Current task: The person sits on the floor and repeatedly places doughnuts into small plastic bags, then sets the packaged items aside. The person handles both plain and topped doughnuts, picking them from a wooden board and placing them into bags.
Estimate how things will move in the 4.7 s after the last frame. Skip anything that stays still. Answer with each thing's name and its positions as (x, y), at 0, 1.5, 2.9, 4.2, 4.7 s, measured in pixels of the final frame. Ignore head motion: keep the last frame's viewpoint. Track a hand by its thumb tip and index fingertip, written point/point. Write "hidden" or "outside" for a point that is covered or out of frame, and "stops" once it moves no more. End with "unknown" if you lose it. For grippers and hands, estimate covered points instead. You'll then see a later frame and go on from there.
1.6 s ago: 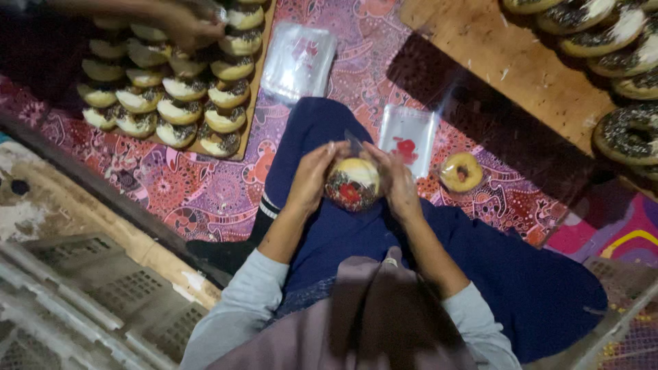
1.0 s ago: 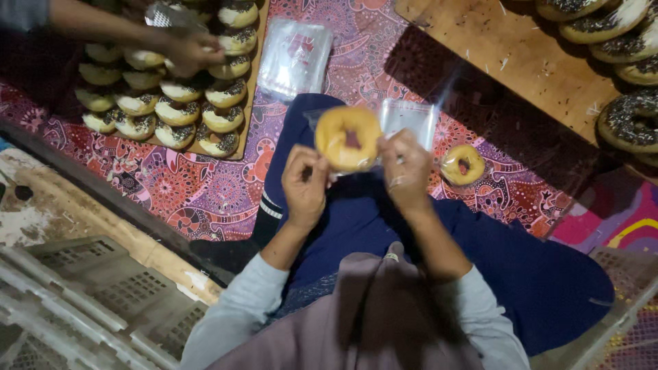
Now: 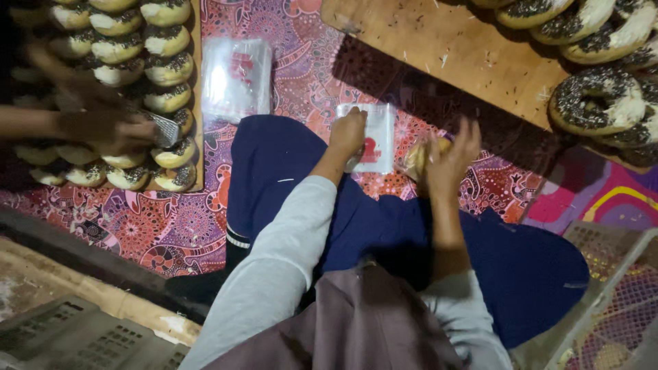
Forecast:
bagged sprinkle doughnut: (425, 157) (435, 166) stops
chocolate and cheese topped doughnut: hidden outside (339, 159) (303, 235) (306, 223)
clear plastic bag with red logo: (368, 138) (334, 41) (336, 170) (294, 242) (301, 225)
left hand: (359, 123)/(362, 117) (307, 21)/(310, 12) (356, 213)/(350, 187) (289, 207)/(296, 204) (271, 198)/(257, 176)
right hand: (428, 137)/(461, 122) outside (355, 185)/(361, 143) (299, 206)/(284, 188) (323, 210)/(316, 189)

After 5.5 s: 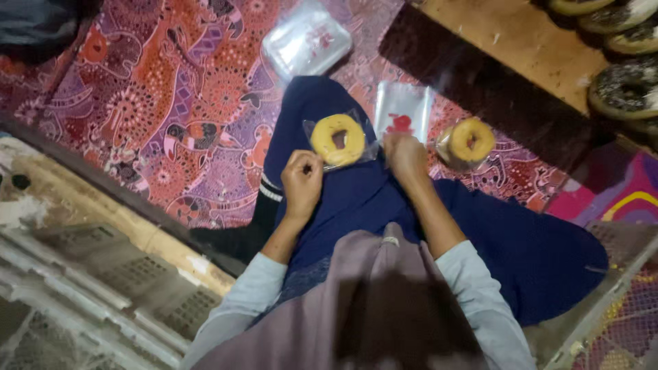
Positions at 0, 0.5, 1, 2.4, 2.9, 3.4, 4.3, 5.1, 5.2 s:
chocolate and cheese topped doughnut: (338, 140) (413, 143) (475, 144) (592, 271) hidden hidden hidden hidden hidden
clear plastic bag with red logo: (339, 139) (412, 145) (475, 144) (592, 271) hidden hidden hidden hidden hidden
clear plastic bag with red logo: (403, 113) (403, 113) (403, 113) (403, 113) (393, 127) (399, 123) (463, 44) (481, 5) (479, 2)
left hand: (317, 163)/(314, 170) (388, 148)/(384, 153) (462, 134)/(445, 127) (515, 208)/(514, 181) (383, 116)/(385, 107) (396, 114)/(398, 110) (455, 106)/(466, 105) outside outside
right hand: (385, 144)/(392, 151) (499, 154)/(503, 158) (492, 139)/(492, 148) (594, 302)/(606, 275) (615, 317)/(622, 315) (440, 112)/(459, 98) (467, 89)/(477, 46) (483, 46)/(475, 42) (536, 0)/outside

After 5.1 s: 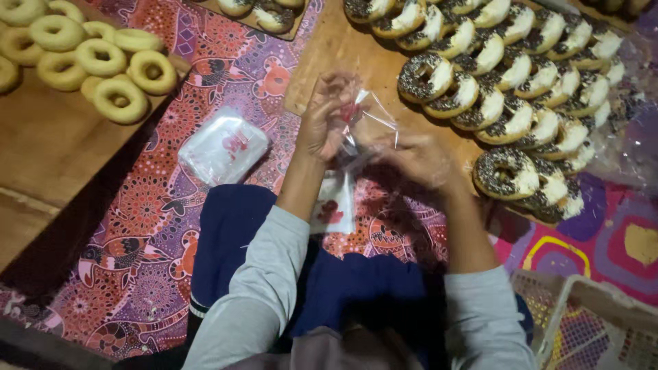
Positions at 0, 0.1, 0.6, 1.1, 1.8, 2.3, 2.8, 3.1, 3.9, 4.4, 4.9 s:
chocolate and cheese topped doughnut: (425, 78) (425, 78) (420, 108) (352, 171) (348, 189) (357, 177) (353, 187) (338, 187) (255, 306) (271, 297) (277, 287)
clear plastic bag with red logo: (362, 125) (361, 118) (316, 110) (332, 159) (341, 203) (352, 199) (353, 205) (337, 203) (251, 304) (264, 300) (273, 285)
left hand: (345, 96)/(341, 72) (335, 100)/(328, 75) (305, 107)/(317, 99) (330, 127)/(323, 120) (300, 158)/(321, 140) (374, 229)/(323, 198) (367, 264)/(366, 246) (352, 248)/(350, 242) (230, 278)/(230, 267) (246, 279)/(251, 272) (215, 271)/(237, 248)
right hand: (378, 151)/(372, 143) (415, 104)/(423, 90) (403, 133)/(442, 91) (339, 196)/(379, 158) (335, 213)/(366, 181) (356, 193)/(381, 166) (360, 196)/(376, 172) (326, 212)/(356, 181) (249, 299)/(248, 291) (266, 262)/(248, 249) (287, 277)/(280, 253)

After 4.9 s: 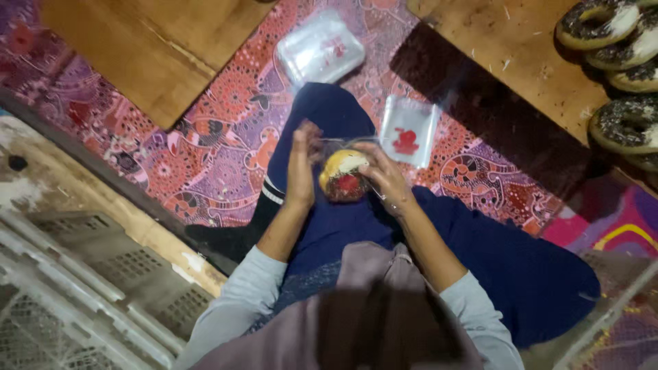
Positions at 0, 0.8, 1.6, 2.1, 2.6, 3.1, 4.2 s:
chocolate and cheese topped doughnut: (345, 176) (365, 134) hidden hidden (452, 158) stops
clear plastic bag with red logo: (345, 170) (364, 133) hidden hidden (452, 158) stops
chocolate and cheese topped doughnut: (598, 26) (598, 26) (598, 26) (598, 26) (598, 26) (577, 15) (481, 69)
clear plastic bag with red logo: (409, 132) (409, 132) (423, 77) (478, 71) (519, 63) (453, 48) (484, 68)
left hand: (302, 134)/(322, 124) (345, 144)/(345, 149) (413, 79)/(395, 44) (456, 96)/(463, 88) (492, 88)/(496, 62) (428, 25)/(431, 26) (478, 84)/(470, 66)
right hand: (361, 166)/(354, 146) (390, 139)/(401, 131) (435, 95)/(436, 92) (477, 87)/(490, 59) (494, 76)/(518, 42) (550, 52)/outside (459, 100)/(517, 70)

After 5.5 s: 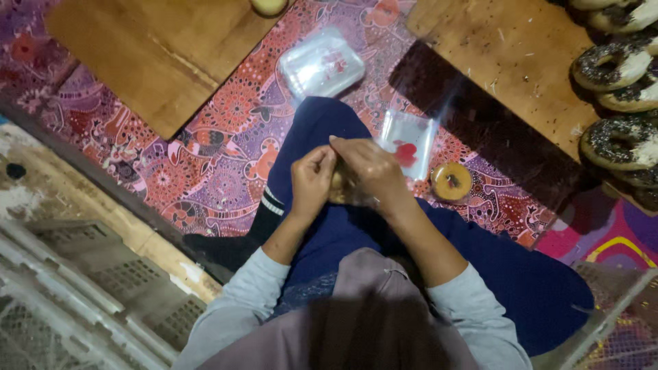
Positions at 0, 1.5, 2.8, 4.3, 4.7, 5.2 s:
chocolate and cheese topped doughnut: (344, 185) (352, 151) (458, 169) stops
clear plastic bag with red logo: (344, 180) (353, 151) (458, 169) stops
chocolate and cheese topped doughnut: (611, 65) (611, 65) (611, 65) (517, 49) (437, 74) (332, 161)
clear plastic bag with red logo: (407, 144) (407, 144) (456, 96) (526, 38) (443, 79) (333, 154)
left hand: (335, 151)/(340, 149) (324, 148)/(323, 158) (433, 83)/(432, 52) (493, 99)/(471, 65) (442, 141)/(448, 96) (321, 136)/(326, 133)
right hand: (349, 167)/(341, 144) (381, 149)/(386, 161) (461, 112)/(465, 100) (485, 70)/(542, 42) (441, 102)/(452, 70) (339, 149)/(337, 135)

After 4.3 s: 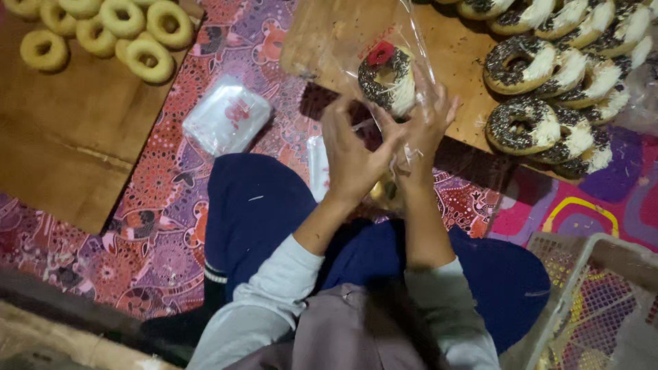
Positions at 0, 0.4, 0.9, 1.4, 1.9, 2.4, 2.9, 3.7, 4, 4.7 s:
chocolate and cheese topped doughnut: (392, 80) (309, 140) (235, 255) (254, 232) (269, 238) (272, 226) (371, 211) (396, 199) (585, 281) hidden
clear plastic bag with red logo: (392, 72) (308, 153) (217, 263) (237, 239) (258, 245) (263, 235) (368, 219) (401, 202) (587, 282) hidden
clear plastic bag with red logo: (320, 168) (320, 168) (320, 168) (320, 168) (320, 168) (320, 168) (320, 168) (320, 168) (320, 168) (375, 176)
left hand: (390, 131)/(354, 105) (341, 200)/(327, 160) (230, 219)/(235, 212) (250, 248)/(237, 228) (248, 221)/(253, 224) (249, 244)/(249, 253) (334, 206)/(331, 212) (379, 192)/(377, 183) (375, 186)/(371, 175) (352, 177)/(360, 170)
right hand: (370, 106)/(415, 65) (330, 158)/(333, 120) (237, 242)/(226, 233) (287, 239)/(286, 202) (298, 198)/(286, 205) (353, 181)/(363, 176) (463, 187)/(455, 183) (404, 196)/(411, 183) (582, 284)/(604, 266) (404, 183)/(432, 155)

